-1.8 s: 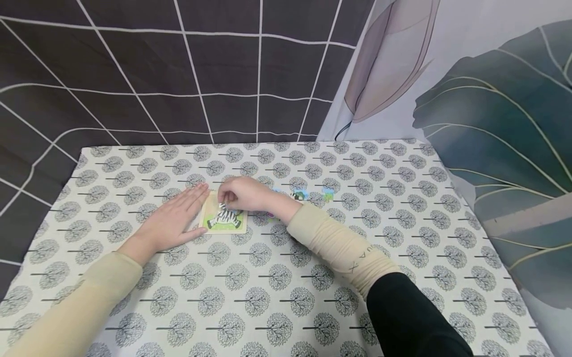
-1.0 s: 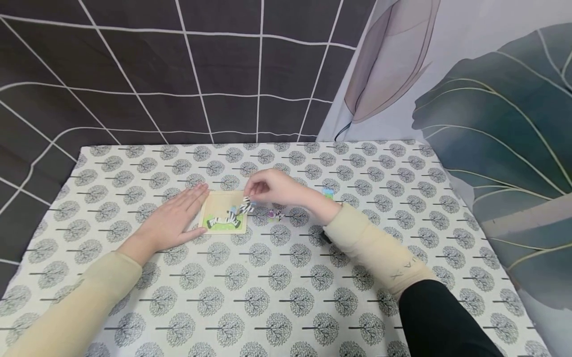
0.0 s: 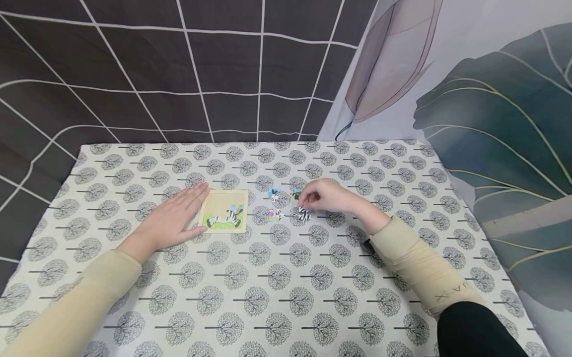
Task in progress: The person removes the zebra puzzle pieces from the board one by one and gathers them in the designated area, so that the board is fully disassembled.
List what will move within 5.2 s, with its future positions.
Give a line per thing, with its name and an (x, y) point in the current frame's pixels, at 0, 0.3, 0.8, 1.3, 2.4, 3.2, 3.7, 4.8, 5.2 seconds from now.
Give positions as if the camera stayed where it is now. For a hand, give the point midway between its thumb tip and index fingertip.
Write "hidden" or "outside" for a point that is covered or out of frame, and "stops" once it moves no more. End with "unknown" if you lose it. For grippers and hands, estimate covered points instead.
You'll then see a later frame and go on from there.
right hand: (306, 207) (304, 207) (305, 208) (302, 203) (243, 206) (237, 212) (237, 211) (236, 210) (240, 208)

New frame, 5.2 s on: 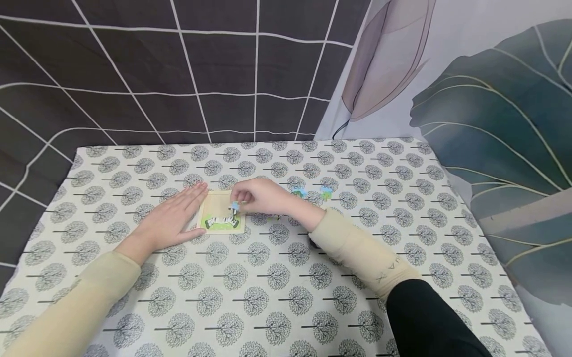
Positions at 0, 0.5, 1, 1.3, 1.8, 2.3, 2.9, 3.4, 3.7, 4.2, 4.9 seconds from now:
blue zebra tail puzzle piece: (235, 207) (270, 199) (307, 200) (322, 205) (325, 212) (326, 213) stops
right hand: (238, 208) (276, 197) (314, 199) (328, 203) (331, 211) (331, 211) (304, 202) (256, 204) (234, 205) (214, 214) (210, 220)

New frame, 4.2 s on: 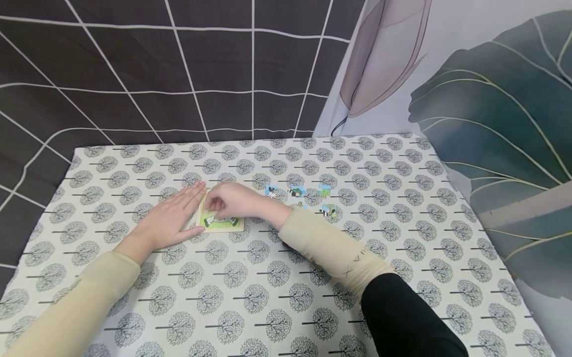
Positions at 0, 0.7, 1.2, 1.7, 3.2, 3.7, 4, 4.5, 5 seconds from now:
green zebra front leg puzzle piece: (206, 221) (207, 221) (206, 220) (204, 223) (276, 235) stops
right hand: (213, 213) (209, 219) (209, 219) (204, 216) (278, 230) (276, 230) (275, 230) (274, 228) (259, 215)

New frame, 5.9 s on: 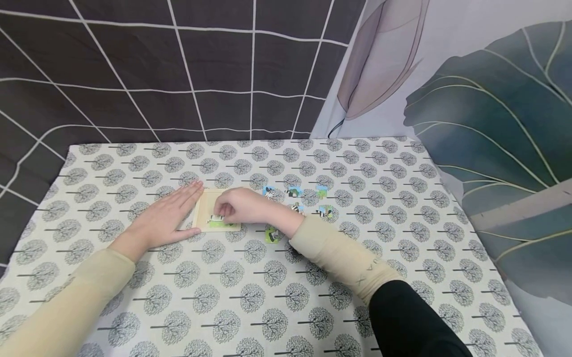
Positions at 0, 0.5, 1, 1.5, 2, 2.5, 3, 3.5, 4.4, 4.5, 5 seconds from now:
green zebra belly puzzle piece: (216, 222) (216, 221) (216, 221) (215, 221) (213, 223) (230, 223) (273, 228) (298, 234) stops
right hand: (221, 219) (219, 220) (220, 221) (219, 221) (216, 220) (234, 219) (278, 225) (303, 231) (303, 229) (301, 227) (275, 220)

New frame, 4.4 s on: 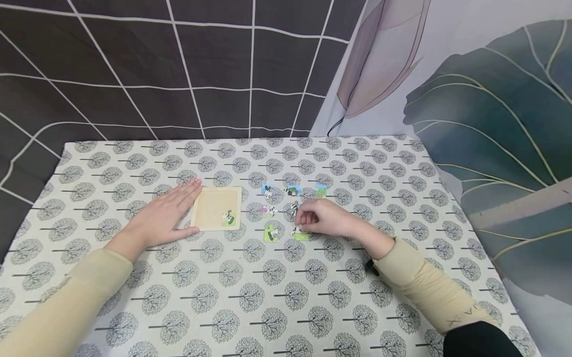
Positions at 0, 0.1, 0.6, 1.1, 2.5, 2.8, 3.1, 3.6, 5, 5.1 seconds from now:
green zebra hind leg puzzle piece: (229, 218) (229, 218) (229, 218) (229, 218) (230, 217) (230, 217) (230, 217) (228, 219) (318, 225) (322, 228)
right hand: (303, 229) (300, 226) (274, 219) (249, 215) (230, 218) (231, 219) (231, 219) (227, 214) (322, 217) (327, 220)

